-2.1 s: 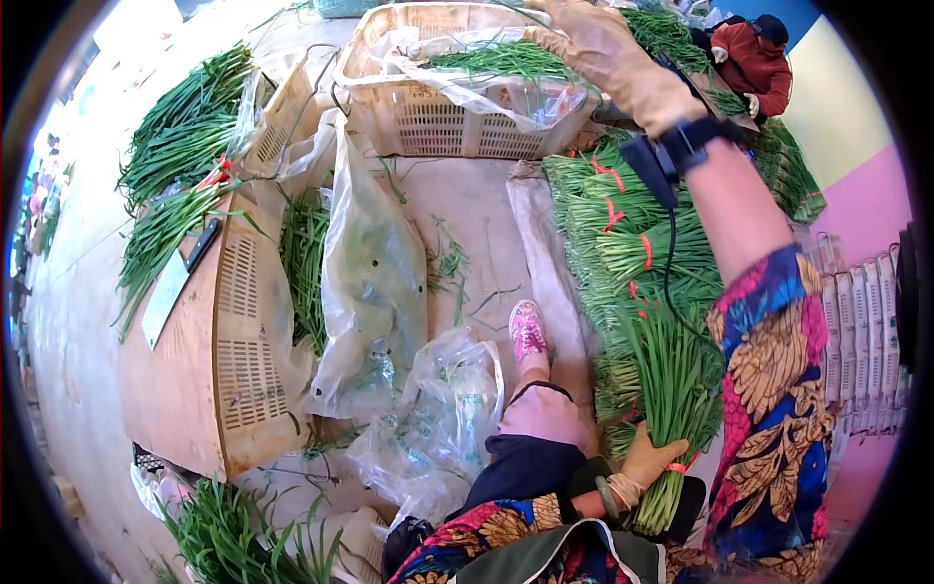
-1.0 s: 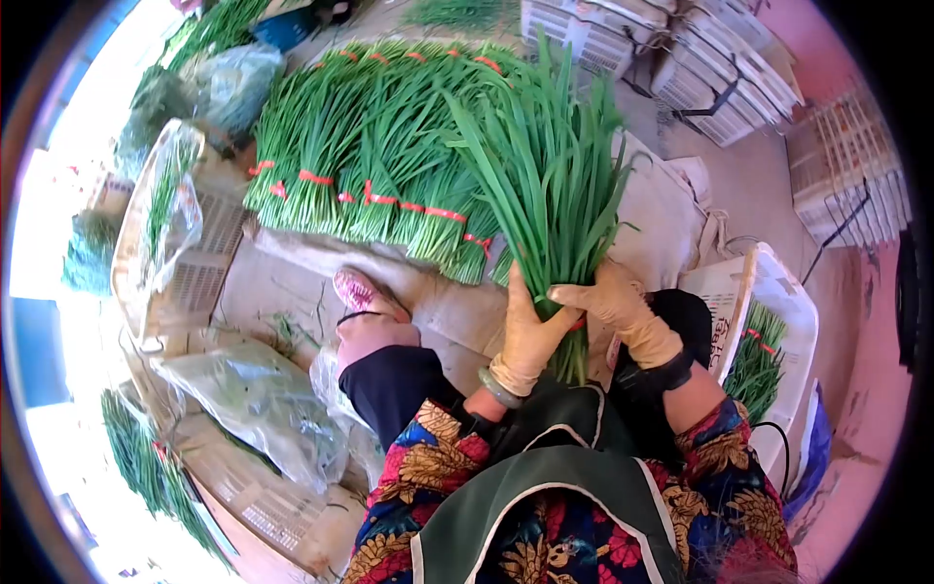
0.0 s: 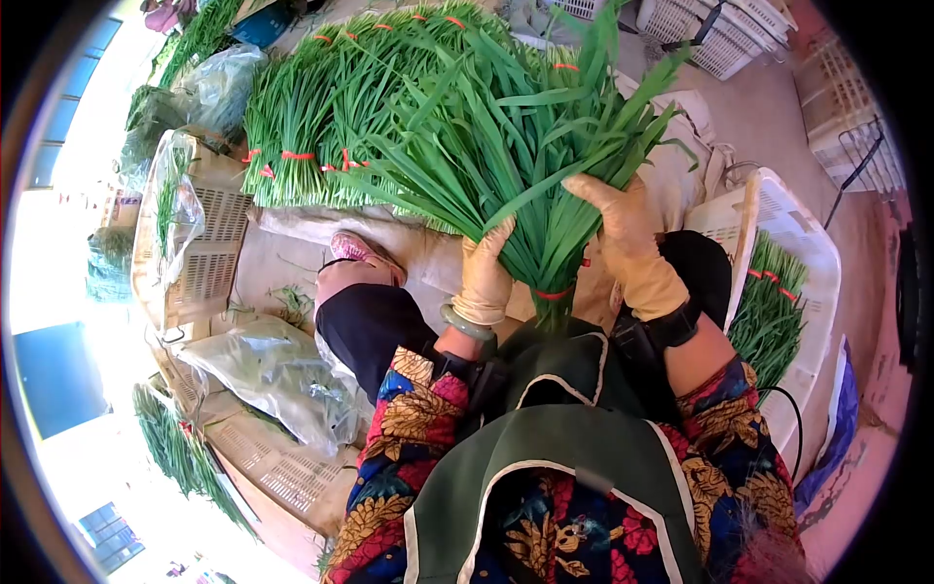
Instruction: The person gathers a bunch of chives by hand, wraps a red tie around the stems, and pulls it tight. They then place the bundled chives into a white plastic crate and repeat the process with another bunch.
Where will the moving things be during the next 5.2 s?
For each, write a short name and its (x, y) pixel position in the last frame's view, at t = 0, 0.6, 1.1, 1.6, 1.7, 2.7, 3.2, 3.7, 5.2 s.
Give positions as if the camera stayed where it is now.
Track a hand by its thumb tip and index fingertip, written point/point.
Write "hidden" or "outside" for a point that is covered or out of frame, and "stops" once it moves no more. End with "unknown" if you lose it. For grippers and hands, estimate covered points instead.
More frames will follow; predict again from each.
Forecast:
chive bundle with red tie: (543, 197) (486, 201) (503, 233) (553, 189) (550, 191) (613, 200) (758, 178) (768, 268) (733, 415)
left hand: (508, 217)/(507, 197) (444, 193)/(467, 173) (349, 175)/(362, 177) (496, 230)/(521, 248) (505, 231)/(546, 241) (580, 129)/(570, 137) (684, 105)/(653, 64) (784, 247)/(792, 211) (785, 226)/(786, 229)
right hand: (569, 180)/(571, 161) (524, 270)/(556, 179) (547, 287)/(562, 214) (589, 211)/(555, 223) (591, 217)/(554, 229) (643, 231)/(626, 209) (828, 237)/(818, 217) (787, 281)/(770, 249) (734, 426)/(745, 396)

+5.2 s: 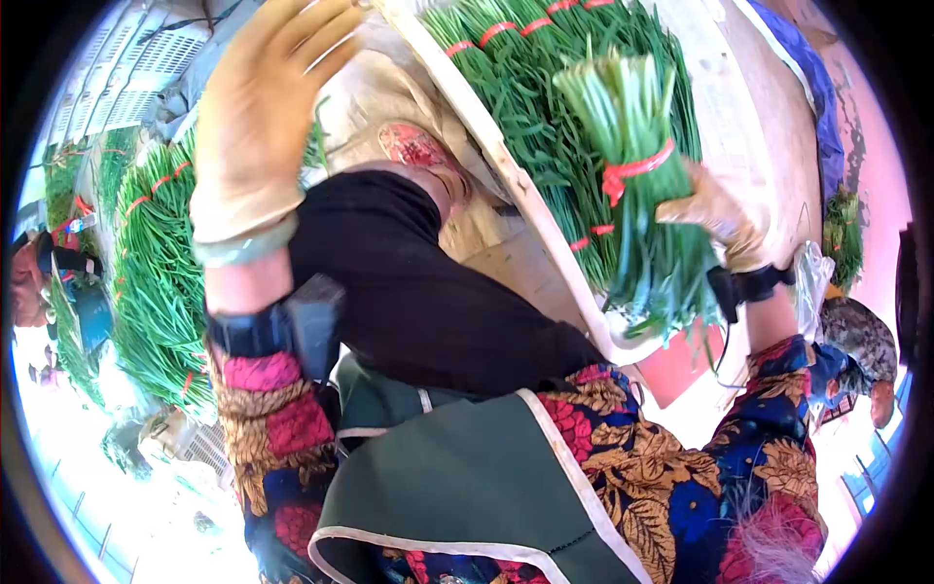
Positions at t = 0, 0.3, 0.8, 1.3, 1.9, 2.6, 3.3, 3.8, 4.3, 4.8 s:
chive bundle with red tie: (645, 197) (550, 80) (515, 35) (531, 18) hidden hidden hidden hidden hidden hidden
chive bundle with red tie: (265, 201) (265, 201) (265, 201) (265, 201) (265, 201) (247, 284) (234, 321) (228, 310) (228, 327) (218, 323)
left hand: (264, 18)/outside (135, 202)/(161, 171) (198, 255)/(215, 232) (203, 315)/(211, 301) (189, 369)/(194, 346) (183, 411)/(181, 397) (173, 367)/(172, 355) (189, 358)/(190, 345) (188, 364)/(188, 356) (186, 370)/(189, 362)
right hand: (657, 215)/(644, 153) (533, 81)/(544, 49) (447, 38)/(480, 7) (462, 3)/outside (239, 222)/(230, 236) (229, 279)/(210, 295) (187, 368)/(154, 328) (159, 317)/(153, 292) (150, 319)/(141, 308) (125, 284)/(129, 274)

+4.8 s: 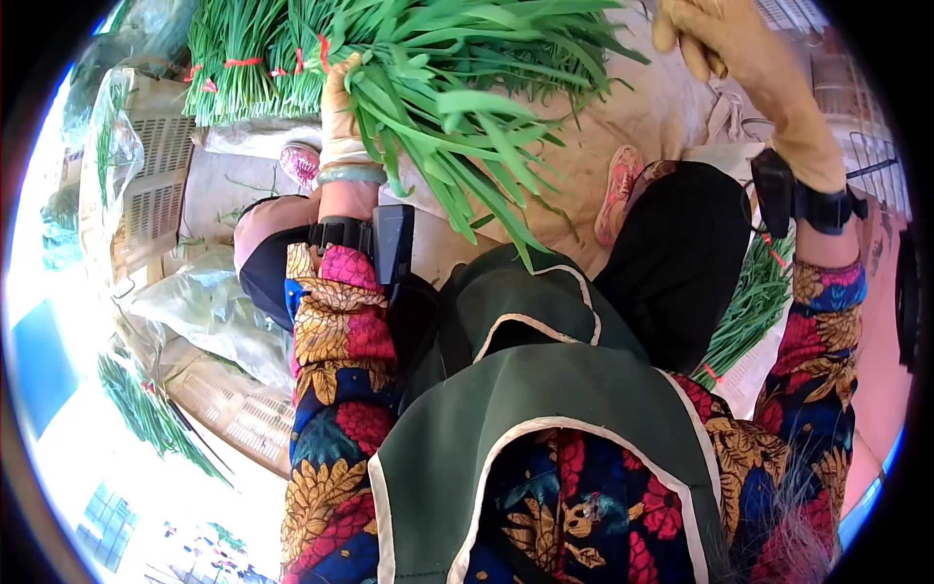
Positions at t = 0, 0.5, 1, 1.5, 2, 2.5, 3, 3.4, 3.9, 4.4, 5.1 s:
chive bundle with red tie: (430, 80) (388, 30) (484, 67) (570, 37) (637, 24) (866, 377) (759, 283) (759, 272) (770, 277) hidden hidden
chive bundle with red tie: (580, 25) (580, 25) (580, 25) (580, 25) (580, 25) (580, 25) (580, 25) (580, 25) (580, 25) (571, 31) (601, 42)
left hand: (348, 58)/(363, 58) (391, 30)/(344, 14) (377, 27)/(356, 10) (433, 94)/(444, 60) (425, 99)/(431, 78) (459, 120)/(465, 104) (444, 158)/(442, 149) (455, 168)/(454, 154) (503, 180)/(506, 145) (449, 154)/(448, 98) (434, 120)/(417, 64)
right hand: (660, 17)/(639, 6) outside outside outside outside unknown

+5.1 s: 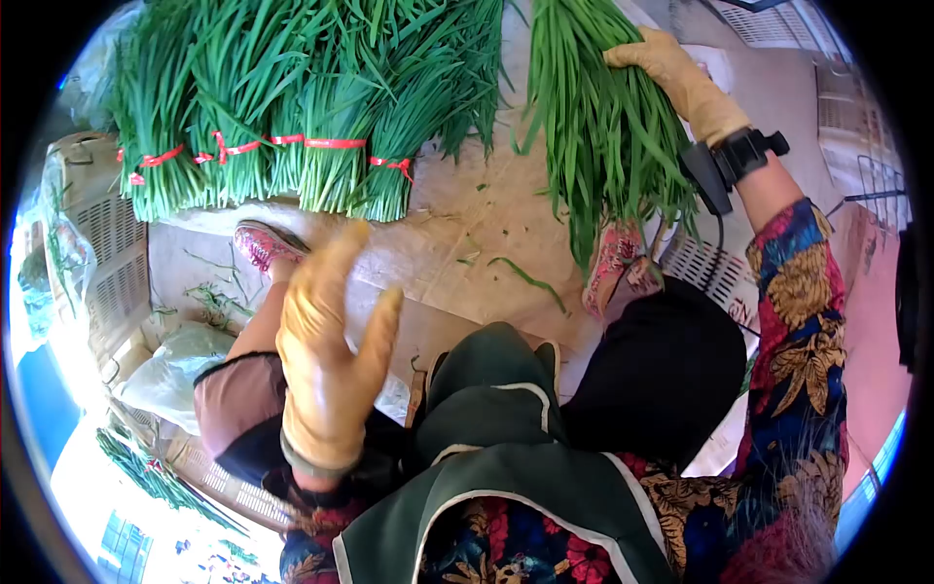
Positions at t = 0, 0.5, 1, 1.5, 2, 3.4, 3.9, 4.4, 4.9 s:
chive bundle with red tie: (598, 95) (403, 372) (407, 322) (441, 309) (348, 207) (458, 297) (395, 238) (465, 237) (839, 428)
left hand: (391, 300)/(352, 231) (330, 387)/(324, 334) (299, 281)/(303, 263) (312, 273)/(319, 257) (389, 307)/(332, 232) (302, 226)/(325, 185) (257, 230)/(272, 181) (433, 305)/(342, 216) unknown
right hand: (609, 53)/(603, 47) (410, 443)/(350, 252) (483, 428)/(449, 202) (569, 334)/(520, 170) (399, 352)/outside (520, 358)/(459, 234) (672, 183)/(638, 103) (569, 443)/(620, 22) (848, 475)/(871, 421)

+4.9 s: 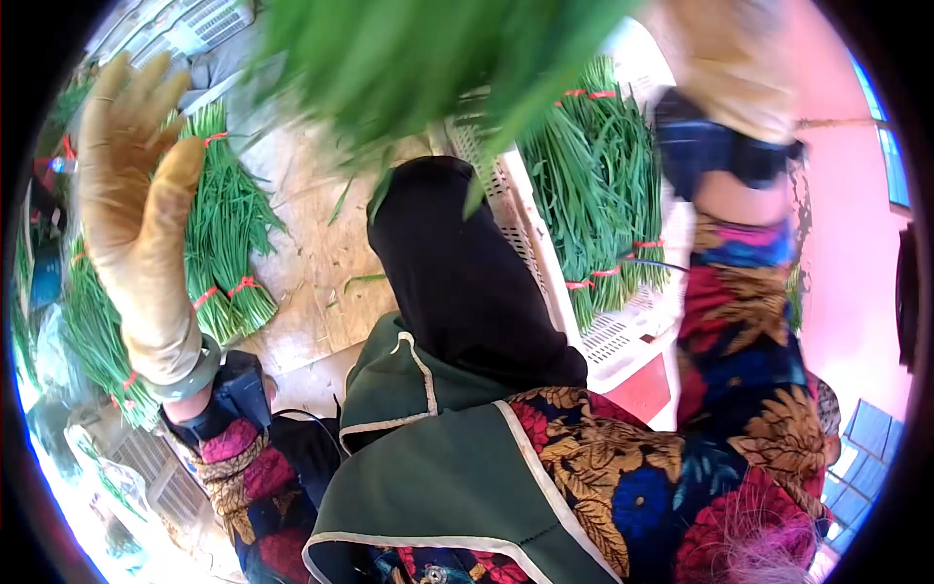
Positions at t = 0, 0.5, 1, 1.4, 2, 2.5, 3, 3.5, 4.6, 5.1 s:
chive bundle with red tie: (438, 58) (690, 149) (571, 118) (582, 109) hidden hidden hidden hidden hidden hidden
chive bundle with red tie: hidden hidden hidden (146, 306) (146, 306) (149, 326) (115, 318) (211, 312) (203, 301) (180, 297)
left hand: (178, 140)/(133, 69) (269, 202)/(267, 182) (293, 255)/(288, 240) (308, 275)/(299, 252) (228, 355)/(202, 327) (212, 398)/(184, 372) (181, 396)/(155, 389) (140, 356)/(140, 333) (134, 343)/(134, 330) (126, 327)/(119, 315)
right hand: (621, 23)/outside (673, 114)/(683, 95) (551, 88)/(575, 84) (560, 95)/(570, 87) (129, 217)/(120, 210) (157, 348)/(154, 353) (112, 347)/(88, 340) (90, 386)/(102, 357) (199, 258)/(186, 235) (103, 323)/(81, 270)

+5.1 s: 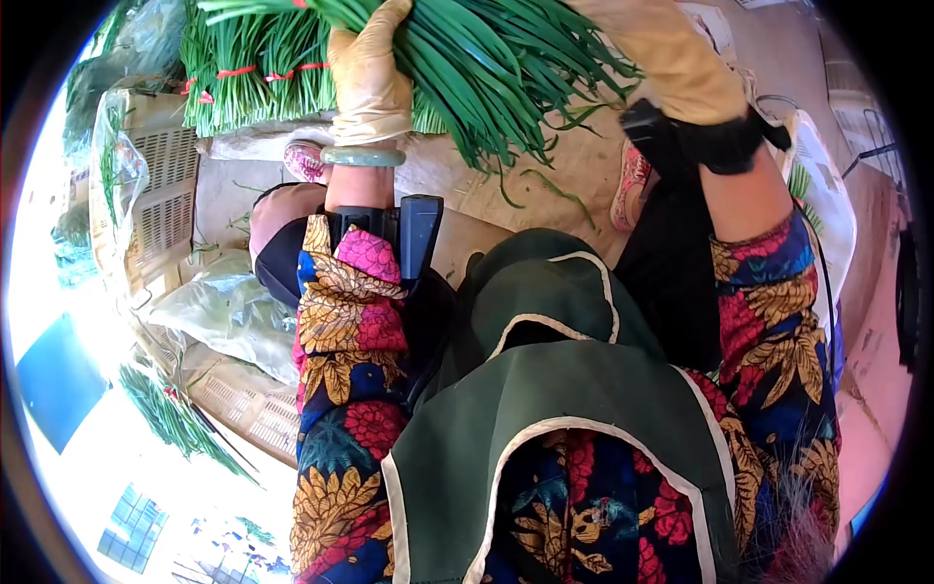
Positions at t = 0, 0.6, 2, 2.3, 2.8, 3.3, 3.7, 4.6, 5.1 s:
chive bundle with red tie: (452, 44) (518, 92) (826, 440) (802, 324) (770, 294) hidden hidden hidden hidden
chive bundle with red tie: outside outside outside outside outside outside outside outside (473, 107)
left hand: outside (522, 75)/outside (439, 135)/(442, 125) (434, 155)/(434, 147) (446, 174)/(444, 160) (529, 170)/(529, 135) (427, 149)/(409, 97) (402, 127)/(375, 70) (417, 71)/(404, 40)
right hand: outside outside (853, 441)/(851, 428) (816, 315)/(822, 318) (779, 272)/(795, 271) (822, 139)/(826, 126) outside outside (396, 23)/outside

